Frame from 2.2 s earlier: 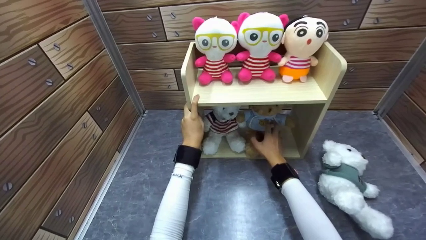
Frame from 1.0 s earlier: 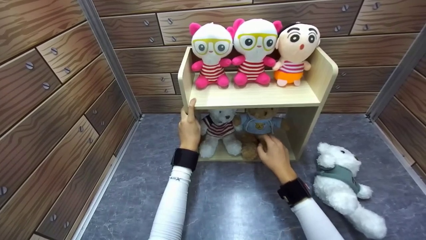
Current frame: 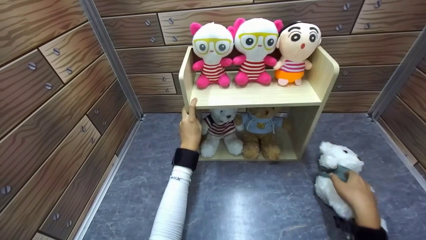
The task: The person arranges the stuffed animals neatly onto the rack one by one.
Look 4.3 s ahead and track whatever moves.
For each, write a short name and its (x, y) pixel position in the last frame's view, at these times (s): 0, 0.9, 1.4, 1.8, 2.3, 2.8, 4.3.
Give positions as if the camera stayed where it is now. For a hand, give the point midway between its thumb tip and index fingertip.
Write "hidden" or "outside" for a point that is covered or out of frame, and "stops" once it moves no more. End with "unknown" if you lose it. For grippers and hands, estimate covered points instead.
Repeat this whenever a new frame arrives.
white teddy bear in green shirt: (339, 182) (333, 184) (314, 181) (287, 165) (284, 148) (287, 150) (279, 136)
brown teddy bear in blue hoodie: (260, 130) (260, 130) (260, 130) (260, 130) (258, 129) (258, 128) (251, 126)
left hand: (201, 112) (202, 112) (206, 115) (250, 138) (269, 151) (271, 154) (271, 156)

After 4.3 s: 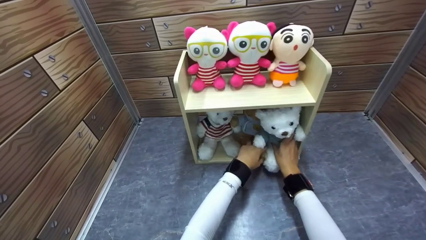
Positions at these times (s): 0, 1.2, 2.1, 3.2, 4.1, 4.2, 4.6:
left hand: (269, 157) (274, 156) (277, 160) (272, 157) (266, 142) stops

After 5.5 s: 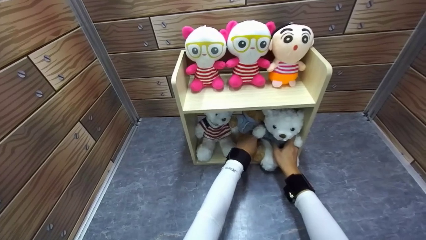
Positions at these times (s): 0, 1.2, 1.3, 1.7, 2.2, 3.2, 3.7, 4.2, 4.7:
left hand: (263, 145) (267, 144) (267, 145) (270, 138) (260, 124) (269, 146) (267, 155) stops

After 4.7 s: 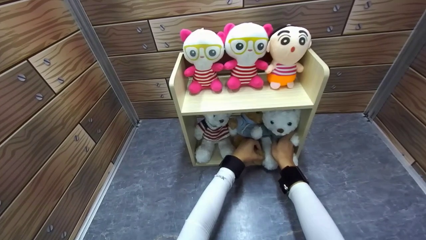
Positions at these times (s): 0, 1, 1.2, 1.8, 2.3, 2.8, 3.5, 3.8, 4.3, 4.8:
brown teddy bear in blue hoodie: (245, 129) (243, 130) (243, 129) (245, 130) (250, 133) stops
left hand: (266, 157) (274, 156) (274, 156) (269, 153) (262, 118) (262, 117) (263, 119) (264, 119) (256, 121) (260, 123)
right hand: (290, 137) (285, 140) (281, 131) (272, 119) (272, 120) (271, 120) (272, 119) (272, 118) (274, 118) (273, 131)

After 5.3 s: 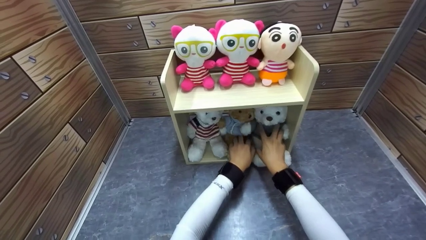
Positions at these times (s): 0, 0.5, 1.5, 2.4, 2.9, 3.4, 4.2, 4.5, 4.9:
left hand: (256, 145) (249, 145) (237, 142) (239, 145) (259, 153) (256, 151) (264, 150) stops
right hand: (262, 139) (262, 137) (261, 140) (262, 153) (270, 155) (278, 153) (276, 139) (268, 138) (263, 135)

